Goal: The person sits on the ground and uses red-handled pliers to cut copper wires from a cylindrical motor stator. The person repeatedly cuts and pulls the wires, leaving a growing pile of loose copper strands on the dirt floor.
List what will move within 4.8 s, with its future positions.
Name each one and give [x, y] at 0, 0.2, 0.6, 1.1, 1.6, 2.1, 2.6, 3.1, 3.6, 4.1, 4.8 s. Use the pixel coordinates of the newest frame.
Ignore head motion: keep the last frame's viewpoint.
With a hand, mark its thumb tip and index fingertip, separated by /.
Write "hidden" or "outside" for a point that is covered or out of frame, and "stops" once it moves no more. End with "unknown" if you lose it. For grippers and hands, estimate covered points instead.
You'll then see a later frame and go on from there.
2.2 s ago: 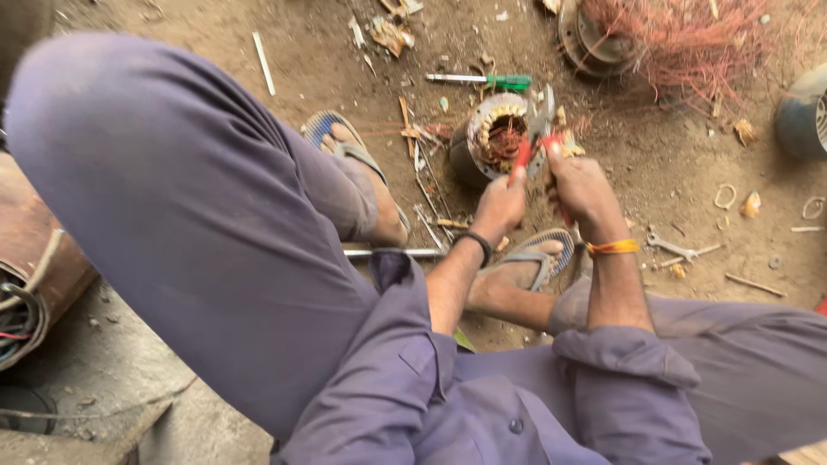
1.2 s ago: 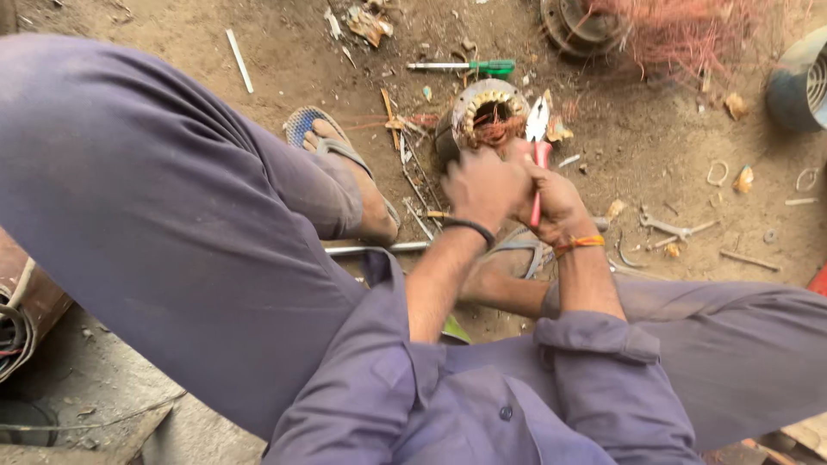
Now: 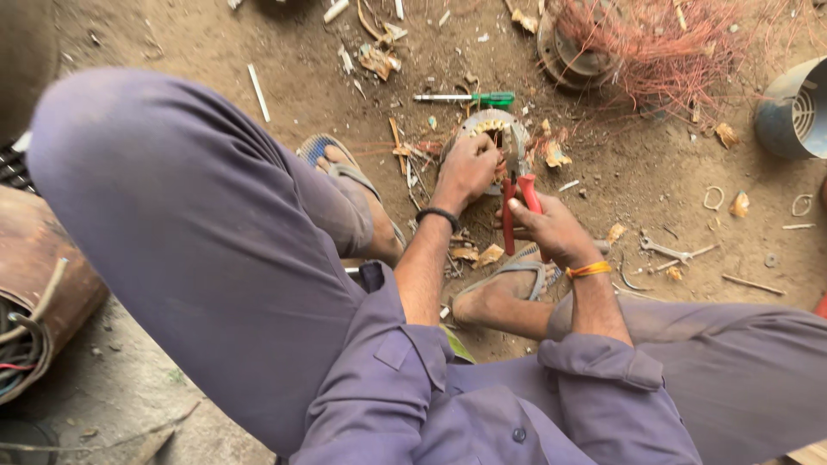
red-handled pliers: [519, 187] [510, 185] [506, 194] [502, 198] [493, 193] [506, 202] [519, 201] [515, 195] [521, 202] [669, 197] [514, 229]
left hand: [493, 149]/[490, 155] [487, 152]/[485, 166] [484, 163]/[485, 172] [480, 163]/[482, 177] [479, 158]/[478, 182] [491, 163]/[489, 165] [502, 170]/[501, 172] [509, 164]/[500, 179] [480, 127]/[475, 161] [510, 198]/[488, 136] [464, 149]/[458, 154]
right hand: [514, 203]/[503, 201] [506, 205]/[497, 203] [501, 214]/[492, 212] [493, 210]/[488, 219] [482, 206]/[475, 223] [498, 219]/[490, 227] [509, 215]/[507, 223] [511, 212]/[520, 218] [527, 211]/[512, 218] [657, 234]/[632, 200] [516, 255]/[508, 237]

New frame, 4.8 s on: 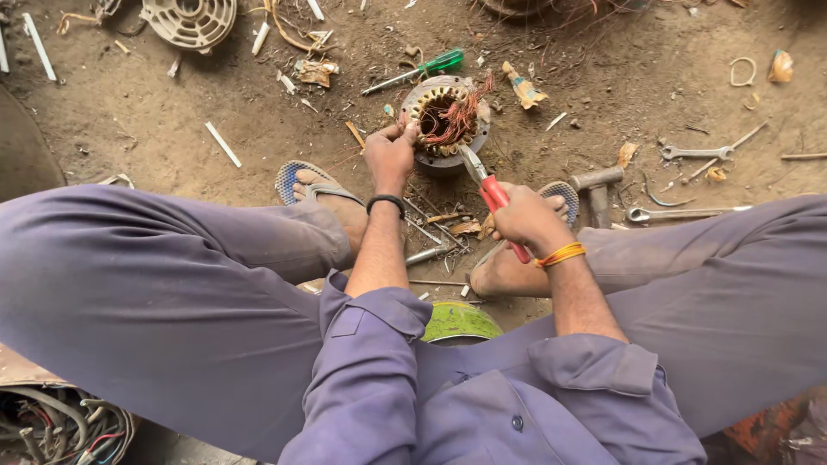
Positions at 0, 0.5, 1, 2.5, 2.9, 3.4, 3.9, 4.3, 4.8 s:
red-handled pliers: [488, 189] [485, 185] [495, 181] [464, 154] [463, 152] [454, 152] [458, 153] [452, 152] [529, 105]
left hand: [414, 123]/[413, 131] [456, 126]/[369, 94] [405, 125]/[383, 99] [442, 130]/[447, 143] [440, 126]/[434, 141] [438, 120]/[437, 137] [432, 119]/[426, 127] [431, 121]/[427, 131] [398, 114]/[397, 124]
right hand: [498, 214]/[486, 198] [495, 218]/[489, 201] [505, 217]/[496, 192] [470, 192]/[459, 165] [459, 178]/[457, 175] [452, 172]/[444, 179] [455, 178]/[450, 177] [451, 178]/[446, 177] [519, 125]/[507, 118]

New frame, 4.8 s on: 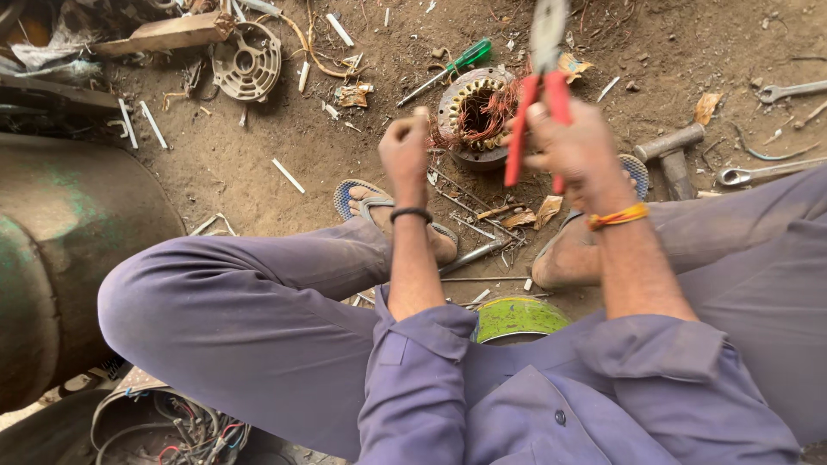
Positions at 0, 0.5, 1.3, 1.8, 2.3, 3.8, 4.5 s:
red-handled pliers: [543, 84] [523, 116] [509, 162] [490, 141] [482, 133] [482, 137] [540, 152]
left hand: [421, 118]/[423, 127] [472, 100]/[472, 106] [461, 121]/[457, 123] [456, 113]/[454, 104] [456, 114]/[454, 105] [456, 118]/[454, 112] [446, 122]/[450, 116]
right hand: [533, 108]/[523, 102] [519, 144]/[516, 145] [514, 191]/[524, 186] [497, 167]/[494, 171] [487, 156]/[483, 165] [469, 169]/[487, 167] [546, 188]/[559, 193]

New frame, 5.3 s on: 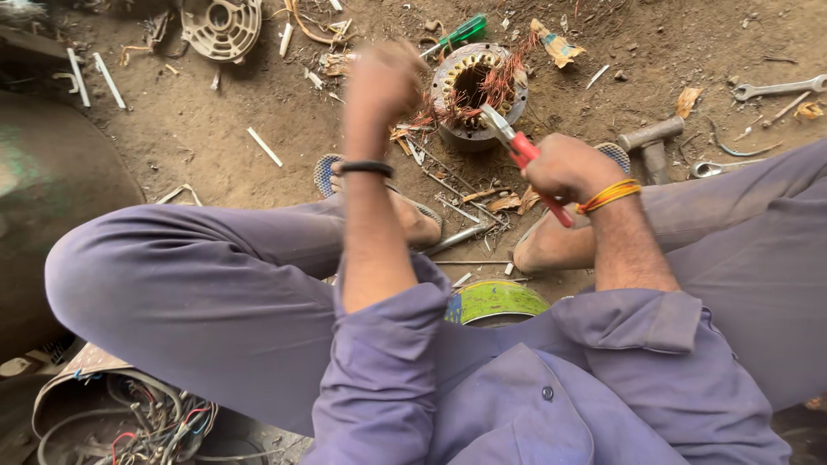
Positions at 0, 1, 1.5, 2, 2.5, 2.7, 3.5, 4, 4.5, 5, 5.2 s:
red-handled pliers: [517, 145] [503, 140] [499, 121] [506, 113] [502, 117] [503, 124] [504, 114] [506, 125] [508, 123] [497, 119] [508, 107]
left hand: [412, 51]/[419, 73] [462, 109]/[460, 108] [464, 106]/[464, 105] [469, 107]/[466, 105] [466, 110]/[469, 112] [473, 110]/[473, 113] [463, 109]/[468, 111] [532, 123]/[499, 154] [538, 127]/[541, 141] [478, 120]/[473, 120] [448, 122]/[451, 118]
right hand: [533, 176]/[541, 180] [520, 172]/[522, 171] [508, 151]/[517, 153] [521, 139]/[521, 137] [507, 143]/[514, 149] [495, 155]/[506, 161] [492, 150]/[509, 151] [501, 144]/[507, 161] [495, 147]/[510, 155] [497, 142]/[495, 158] [510, 147]/[533, 119]

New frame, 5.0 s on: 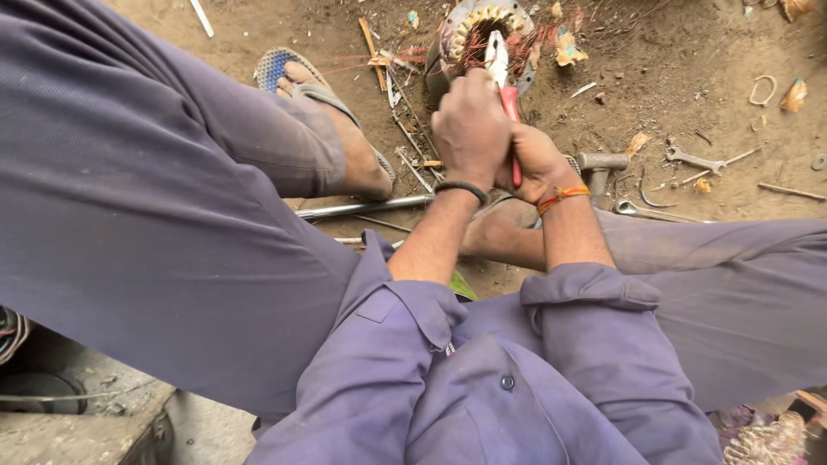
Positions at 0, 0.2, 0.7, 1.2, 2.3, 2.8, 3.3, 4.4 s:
red-handled pliers: [501, 90] [513, 83] [510, 85] [516, 79] [645, 71] [536, 134] [511, 112] [512, 92]
left hand: [492, 82]/[484, 80] [459, 70]/[462, 68] [454, 75]/[457, 76] [461, 69]/[466, 68] [474, 73]/[472, 81] [466, 64]/[472, 62] [463, 59]/[467, 53] [490, 57]/[485, 62]
right hand: [493, 115]/[482, 131] [499, 125]/[529, 106] [507, 98]/[479, 111] [505, 121]/[503, 116] [635, 114]/[619, 87] [535, 178]/[533, 161] [514, 154]/[511, 142] [510, 127]/[507, 110]

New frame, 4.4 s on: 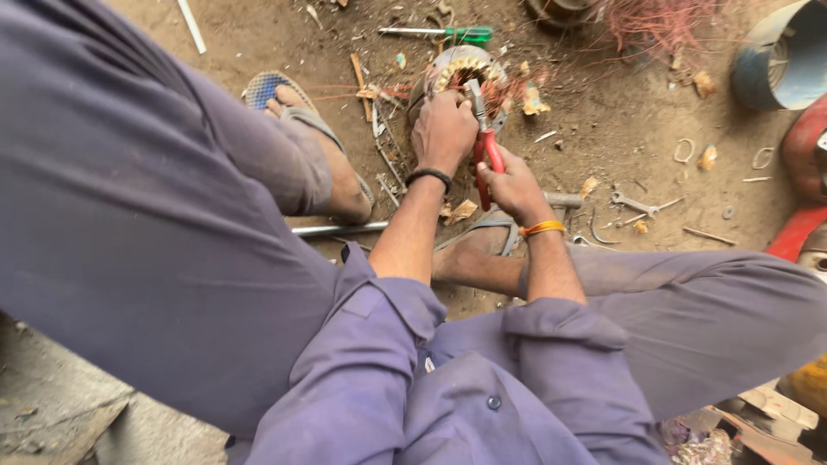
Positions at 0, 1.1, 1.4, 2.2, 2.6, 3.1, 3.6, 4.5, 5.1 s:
red-handled pliers: [485, 134] [480, 138] [481, 136] [487, 117] [488, 118] [489, 128] [484, 119] [609, 134] [543, 167]
left hand: [467, 103]/[463, 106] [508, 152]/[438, 140] [520, 157]/[494, 174] [480, 124]/[498, 153] [445, 132]/[462, 163] [472, 122]/[465, 99] [464, 137]/[459, 125] [463, 124]/[459, 115] [452, 115]/[460, 119]
right hand: [482, 164]/[480, 150] [505, 142]/[463, 155] [466, 163]/[466, 180] [485, 150]/[504, 157] [487, 157]/[491, 167] [490, 155]/[479, 147] [481, 156]/[468, 136] [593, 178]/[585, 161] [542, 211]/[536, 187]

